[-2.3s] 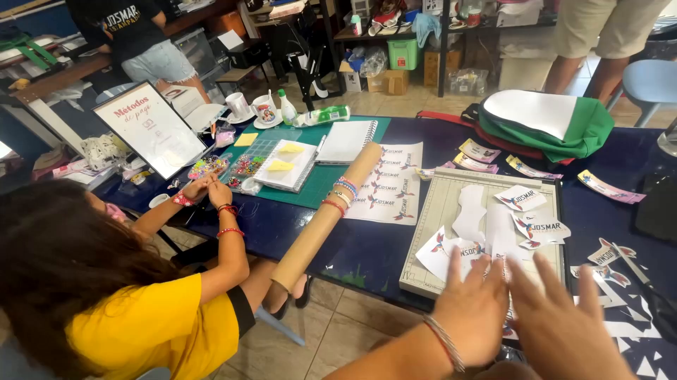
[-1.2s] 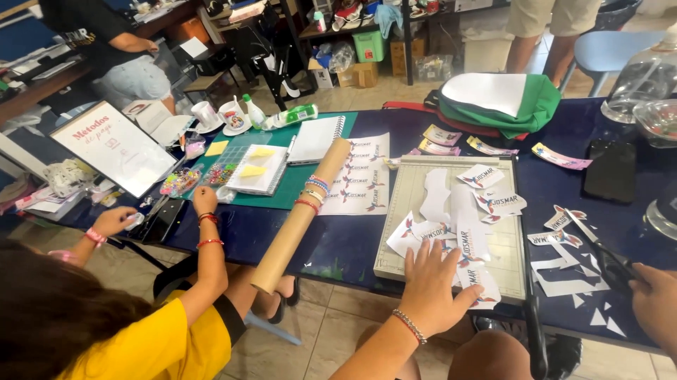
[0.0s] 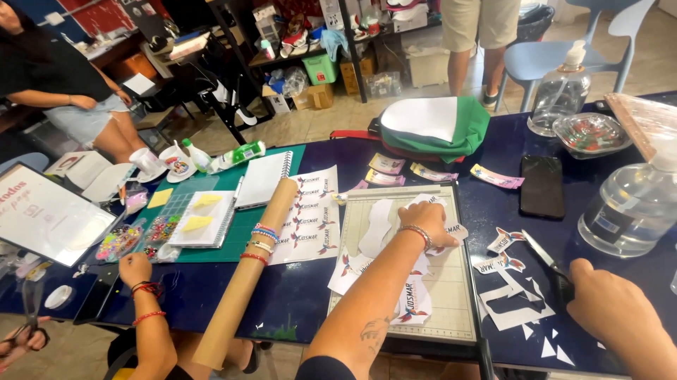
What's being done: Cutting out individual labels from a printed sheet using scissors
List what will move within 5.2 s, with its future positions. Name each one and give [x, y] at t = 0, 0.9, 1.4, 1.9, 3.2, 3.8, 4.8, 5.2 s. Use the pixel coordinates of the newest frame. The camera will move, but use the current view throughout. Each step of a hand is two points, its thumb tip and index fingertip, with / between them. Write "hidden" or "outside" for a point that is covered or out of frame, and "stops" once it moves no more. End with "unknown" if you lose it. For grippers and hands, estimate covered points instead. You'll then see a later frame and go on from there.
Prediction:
black-handled scissors: [554, 270] [557, 329] outside outside outside outside outside outside
JOSMAR paper label with bird logo: [454, 230] [465, 239] [443, 359] outside outside outside outside [503, 369]
left hand: [459, 246]/[443, 228] [459, 235]/[462, 227] outside/[430, 344] outside/[433, 373] outside/[412, 378] outside outside outside/[484, 368]
right hand: [594, 302]/[588, 294] [560, 362]/[533, 329] outside outside outside outside outside outside

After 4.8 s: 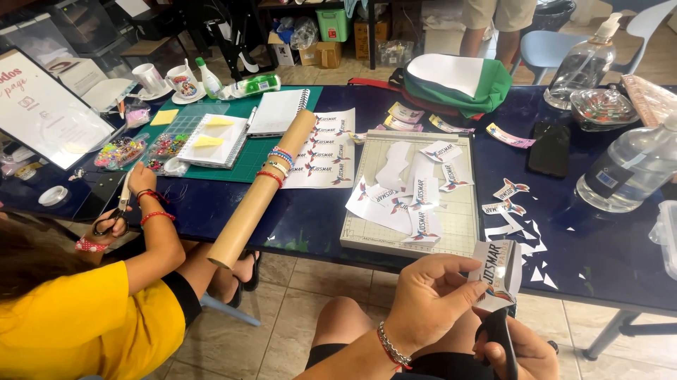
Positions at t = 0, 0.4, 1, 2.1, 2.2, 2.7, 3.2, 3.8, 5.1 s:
black-handled scissors: [497, 322] [520, 308] [532, 285] [540, 272] [541, 272] [540, 274] [549, 271] [551, 280] [543, 270]
JOSMAR paper label with bird logo: [495, 272] [522, 266] [541, 238] [535, 248] [535, 248] [531, 252] [529, 244] [528, 251] [514, 248]
left hand: [484, 286]/[480, 269] [511, 282]/[506, 264] [534, 248]/[532, 236] [527, 260]/[529, 247] [527, 260]/[531, 249] [518, 258]/[528, 250] [522, 255]/[523, 247] [525, 262]/[525, 251] [514, 255]/[513, 237]
right hand: [490, 343]/[479, 309] [510, 328]/[495, 325] [519, 296]/[513, 279] [533, 286]/[517, 267] [534, 287]/[518, 270] [536, 297]/[520, 284] [556, 295]/[546, 253] [562, 305]/[550, 252] [551, 297]/[520, 270]

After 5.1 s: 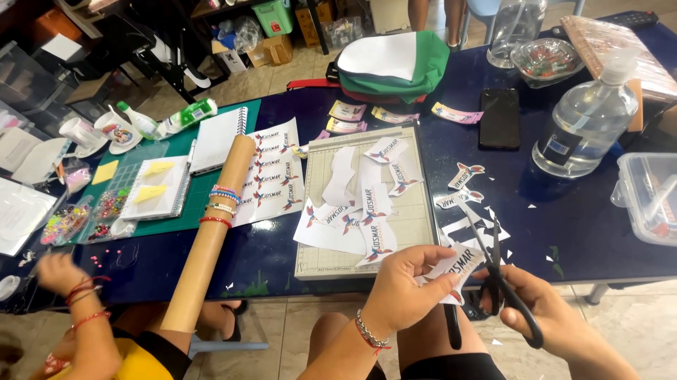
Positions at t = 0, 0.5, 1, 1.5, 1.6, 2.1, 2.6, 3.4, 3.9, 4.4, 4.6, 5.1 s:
black-handled scissors: [497, 278] [490, 309] [489, 320] [486, 332] [485, 332] [480, 338] [489, 328] [483, 326] [478, 332] [476, 337] [472, 338] [470, 340]
JOSMAR paper label with bird logo: [456, 268] [450, 307] [441, 324] [431, 319] [429, 316] [424, 318] [433, 313] [428, 291] [420, 291] [427, 300] [426, 302] [431, 312]
left hand: [456, 279]/[454, 255] [452, 321]/[452, 290] [445, 338]/[442, 301] [417, 320]/[407, 295] [416, 317]/[400, 286] [411, 309]/[393, 282] [418, 311]/[407, 294] [417, 302]/[392, 259] [408, 297]/[387, 265] [417, 309]/[396, 269] [413, 304]/[394, 267] [422, 311]/[401, 272]
right hand: [505, 313]/[477, 277] [495, 350]/[473, 308] [495, 367]/[469, 320] outside/[468, 339] outside/[468, 341] outside/[467, 353] [498, 379]/[470, 336] [482, 369]/[468, 334] outside/[464, 341] outside/[459, 339] outside/[457, 345] outside/[455, 346]

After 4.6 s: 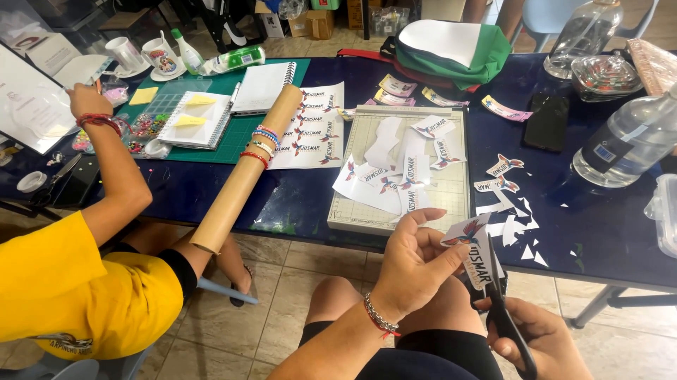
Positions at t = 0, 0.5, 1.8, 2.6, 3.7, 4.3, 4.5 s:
black-handled scissors: [497, 301] [497, 302] [504, 306] [500, 310] [506, 295] [531, 251] [528, 239]
JOSMAR paper label with bird logo: [474, 251] [478, 260] [485, 280] [483, 292] [514, 282] [554, 236] [547, 217]
left hand: [463, 249]/[445, 219] [471, 256]/[452, 224] [479, 274]/[466, 234] [476, 269]/[466, 235] [496, 264]/[486, 254] [534, 222]/[522, 219] [529, 206]/[519, 200]
right hand: [498, 344]/[478, 308] [500, 346]/[476, 308] [500, 339]/[482, 308] [493, 345]/[496, 270] [494, 322]/[511, 268] [513, 273]/[510, 276] [512, 254]/[517, 230]

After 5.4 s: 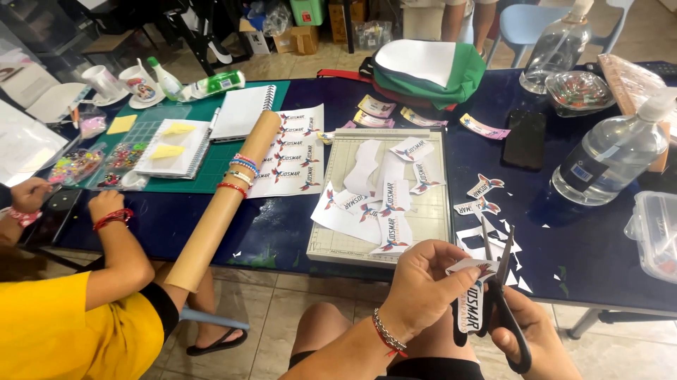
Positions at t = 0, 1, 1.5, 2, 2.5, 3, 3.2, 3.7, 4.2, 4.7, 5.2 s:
black-handled scissors: [497, 292] [504, 313] [496, 323] [505, 319] [510, 313] [502, 317] [499, 322] [491, 329] [493, 330] [491, 335] [487, 336]
JOSMAR paper label with bird logo: [473, 294] [474, 310] [475, 291] [476, 308] [489, 317] [469, 291] [465, 286] [446, 285] [453, 289] [454, 293] [457, 294]
left hand: [477, 271]/[467, 260] [480, 301]/[468, 276] [465, 285]/[454, 266] [475, 303]/[466, 289] [487, 309]/[474, 300] [462, 288]/[456, 272] [455, 283]/[452, 270] [448, 276]/[440, 261] [463, 290]/[450, 269] [461, 299]/[450, 270] [462, 296]/[447, 265]
right hand: [498, 335]/[478, 285] [507, 358]/[481, 309] [497, 369]/[476, 327] [507, 370]/[482, 323] [505, 359]/[488, 318] [496, 361]/[481, 324] [495, 370]/[479, 330] [489, 376]/[474, 340] [497, 379]/[471, 333] outside/[468, 339] outside/[464, 343]

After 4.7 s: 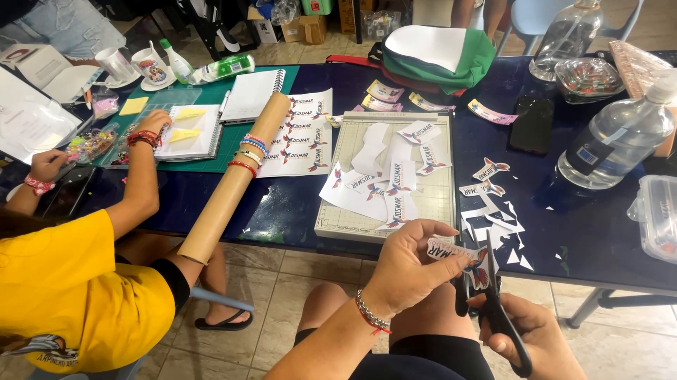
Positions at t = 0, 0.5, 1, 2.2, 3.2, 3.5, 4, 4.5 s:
black-handled scissors: [493, 301] [489, 302] [491, 301] [435, 266] [495, 302] [517, 271] [523, 252] [522, 247]
JOSMAR paper label with bird logo: [459, 256] [463, 258] [461, 258] [378, 286] [473, 275] [509, 242] [515, 223] [510, 215]
left hand: [466, 261]/[456, 236] [467, 258]/[454, 232] [470, 262]/[457, 238] [382, 296]/[376, 273] [485, 275]/[472, 267] [521, 240]/[507, 236] [525, 221]/[513, 219] [520, 213]/[508, 211]
right hand: [495, 340]/[470, 306] [493, 346]/[467, 310] [494, 342]/[466, 305] [449, 276]/[427, 253] [492, 335]/[469, 299] [510, 299]/[498, 276] [514, 271]/[501, 263] [515, 264]/[506, 250]

